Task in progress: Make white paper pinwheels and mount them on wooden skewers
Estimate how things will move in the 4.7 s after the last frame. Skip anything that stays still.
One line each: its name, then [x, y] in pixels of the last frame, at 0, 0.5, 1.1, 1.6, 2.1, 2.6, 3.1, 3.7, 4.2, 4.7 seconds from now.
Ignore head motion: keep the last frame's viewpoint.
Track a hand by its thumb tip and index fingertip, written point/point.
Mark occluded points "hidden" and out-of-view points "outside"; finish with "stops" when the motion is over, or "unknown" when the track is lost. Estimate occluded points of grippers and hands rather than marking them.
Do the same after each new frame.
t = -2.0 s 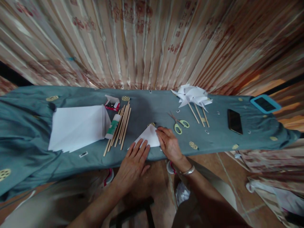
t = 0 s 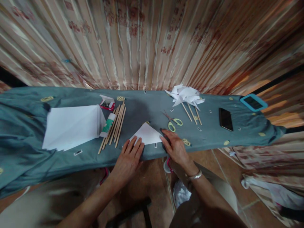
white square paper sheet: [146, 135] [153, 138] [151, 138] [143, 138] [147, 138] stops
left hand: [141, 158]/[144, 144] [144, 157]/[149, 146] [146, 159]/[153, 149] [146, 161]/[152, 152] [146, 161]/[151, 151] [141, 160]/[146, 150] [137, 159]/[142, 150] [137, 160]/[142, 152] [137, 160]/[141, 151] [135, 159]/[140, 148]
right hand: [162, 137]/[161, 130] [169, 145]/[164, 136] [163, 142]/[159, 139] [143, 140]/[139, 129] [152, 145]/[153, 129] [152, 149]/[145, 137] [151, 152]/[141, 143] [151, 153]/[139, 144] stops

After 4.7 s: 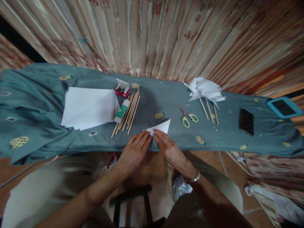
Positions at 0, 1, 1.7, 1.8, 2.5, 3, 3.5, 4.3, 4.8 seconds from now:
left hand: [146, 148]/[152, 138] [146, 145]/[152, 135] [145, 145]/[152, 135] [146, 145]/[152, 135] [145, 147]/[153, 135] [145, 146]/[153, 135] [145, 144]/[153, 136] [144, 145]/[155, 137] [148, 132]/[148, 116]
right hand: [160, 144]/[151, 134] [158, 142]/[165, 126] [162, 130]/[166, 122] [162, 132]/[166, 122] [170, 121]/[171, 119] [155, 134]/[154, 124] [163, 131]/[164, 120] [164, 132]/[165, 120] [162, 136]/[167, 119]

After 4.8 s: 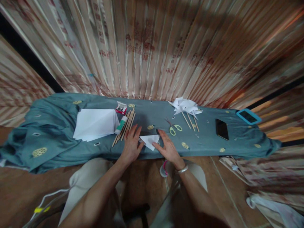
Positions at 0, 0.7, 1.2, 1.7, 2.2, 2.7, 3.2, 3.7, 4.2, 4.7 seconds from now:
white square paper sheet: [150, 141] [155, 134] [158, 130] [156, 132] [152, 129] [106, 118] [115, 118] [150, 127] [153, 128] [154, 129]
left hand: [143, 141]/[142, 127] [142, 135]/[141, 123] [143, 127]/[143, 126] [151, 131]/[152, 130] [144, 131]/[148, 128] [101, 119]/[105, 117] [113, 124]/[115, 118] [149, 131]/[146, 124] [147, 128]/[144, 125] [147, 127]/[144, 126]
right hand: [154, 143]/[157, 130] [160, 133]/[159, 128] [163, 130]/[162, 131] [162, 131]/[161, 132] [157, 129]/[154, 128] [134, 126]/[134, 120] [130, 124]/[128, 124] [150, 129]/[148, 128] [162, 133]/[160, 132] [167, 130]/[165, 130]

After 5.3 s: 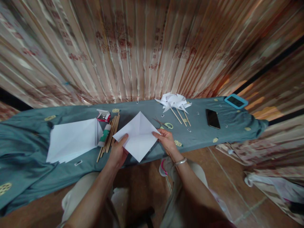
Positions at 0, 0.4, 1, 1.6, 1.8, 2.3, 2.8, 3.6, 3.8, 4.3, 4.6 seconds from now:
white square paper sheet: [139, 136] [139, 136] [123, 129] [120, 113] [116, 113] [122, 114] [124, 116] stops
scissors with light green handles: [164, 125] [164, 125] [163, 131] [146, 129] [142, 142] stops
left hand: [129, 135]/[130, 131] [131, 136]/[133, 132] [122, 134]/[119, 125] [117, 117]/[116, 113] [121, 119]/[116, 114] [129, 124]/[125, 119] [131, 125]/[127, 122] stops
right hand: [152, 133]/[152, 132] [152, 130]/[151, 131] [165, 135]/[164, 130] [146, 131]/[143, 132] [140, 144]/[138, 141] [140, 147]/[136, 144] stops

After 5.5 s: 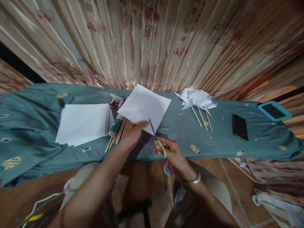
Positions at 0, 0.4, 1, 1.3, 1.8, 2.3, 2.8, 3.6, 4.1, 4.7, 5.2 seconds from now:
white square paper sheet: [145, 109] [146, 109] [146, 111] [148, 112] [149, 112] [149, 113] [149, 114] [142, 112] [158, 132] [154, 114] [138, 102]
scissors with light green handles: [157, 140] [158, 139] [158, 138] [158, 138] [158, 137] [158, 137] [159, 137] [177, 142] [182, 127] [174, 123] [159, 144]
left hand: [150, 122]/[146, 117] [151, 124]/[148, 119] [152, 125]/[148, 121] [153, 126]/[149, 122] [154, 127]/[150, 122] [154, 127]/[151, 124] [154, 128]/[151, 124] [139, 117]/[137, 110] unknown
right hand: [155, 146]/[150, 141] [155, 146]/[151, 140] [155, 145]/[152, 140] [155, 144]/[153, 139] [156, 143]/[154, 140] [156, 143]/[155, 141] [156, 143]/[155, 141] [181, 147]/[169, 143] [173, 133]/[173, 130] [167, 124]/[167, 123] [159, 151]/[149, 146]

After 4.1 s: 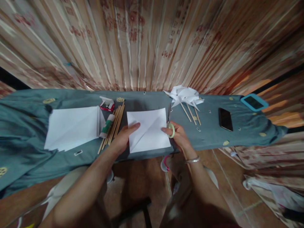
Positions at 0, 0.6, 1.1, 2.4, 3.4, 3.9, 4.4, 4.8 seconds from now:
white square paper sheet: [148, 130] [143, 113] [127, 103] [131, 103] [130, 104] [130, 106] stops
scissors with light green handles: [170, 124] [163, 120] [149, 141] [148, 141] [148, 142] [147, 143] stops
right hand: [161, 130]/[163, 127] [155, 122]/[156, 121] [148, 147]/[140, 144] [145, 148]/[140, 143] [145, 150]/[140, 145] [145, 150]/[140, 144] [144, 151]/[140, 145] [143, 152]/[140, 145]

